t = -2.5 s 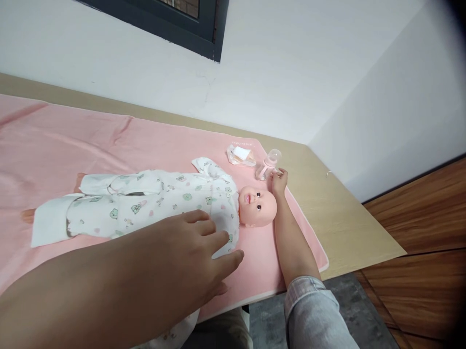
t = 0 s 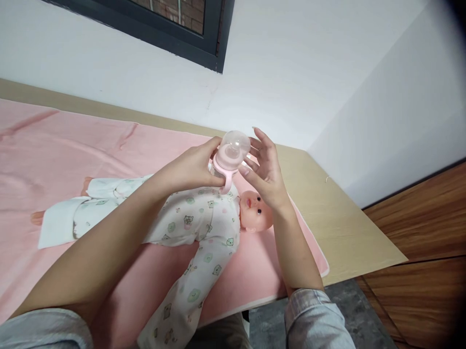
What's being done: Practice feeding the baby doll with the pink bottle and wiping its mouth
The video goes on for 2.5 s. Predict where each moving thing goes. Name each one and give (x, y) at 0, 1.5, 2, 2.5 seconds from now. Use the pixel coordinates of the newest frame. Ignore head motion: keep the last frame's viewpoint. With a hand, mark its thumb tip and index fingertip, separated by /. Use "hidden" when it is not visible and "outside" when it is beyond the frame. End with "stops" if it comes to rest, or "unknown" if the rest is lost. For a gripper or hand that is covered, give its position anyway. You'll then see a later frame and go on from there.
pink baby bottle: (226, 165) (140, 154) stops
clear bottle cap: (235, 146) (266, 181) stops
left hand: (223, 181)/(233, 151) (151, 157)/(142, 148) unknown
right hand: (241, 169)/(254, 127) (266, 177)/(276, 172) stops

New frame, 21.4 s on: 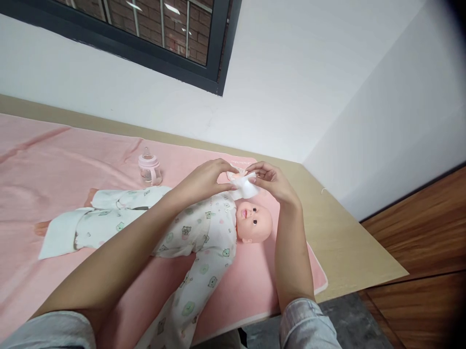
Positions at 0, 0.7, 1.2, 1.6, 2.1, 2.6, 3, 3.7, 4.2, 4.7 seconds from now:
small white wipe: (245, 185) (244, 183) (234, 208) (237, 217) (239, 217) (238, 212) (240, 208) (242, 204) (245, 214) (244, 210)
left hand: (238, 186)/(239, 174) (245, 183)/(246, 180) (241, 202)/(238, 204) (238, 213)/(234, 215) (237, 213)/(233, 216) (234, 210)/(232, 213) (238, 207)/(244, 205) (240, 200)/(246, 205) (245, 210)/(250, 215) (241, 204)/(248, 209)
right hand: (252, 179)/(248, 171) (247, 174)/(250, 151) (259, 170)/(258, 163) (244, 189)/(244, 185) (248, 187)/(249, 184) stops

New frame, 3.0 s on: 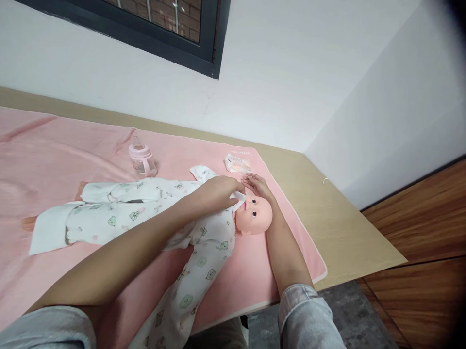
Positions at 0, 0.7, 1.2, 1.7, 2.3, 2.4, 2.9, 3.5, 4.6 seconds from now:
small white wipe: (237, 200) (239, 196) (243, 206) (242, 202) (241, 204) (241, 205) (239, 209) (238, 202) (239, 198)
left hand: (235, 199)/(242, 197) (238, 192)/(244, 196) (243, 202)/(248, 206) (239, 195)/(246, 201) (237, 202)/(246, 206) (237, 204)/(243, 209) (236, 206)/(232, 211) (233, 202)/(232, 207) (237, 195)/(242, 198)

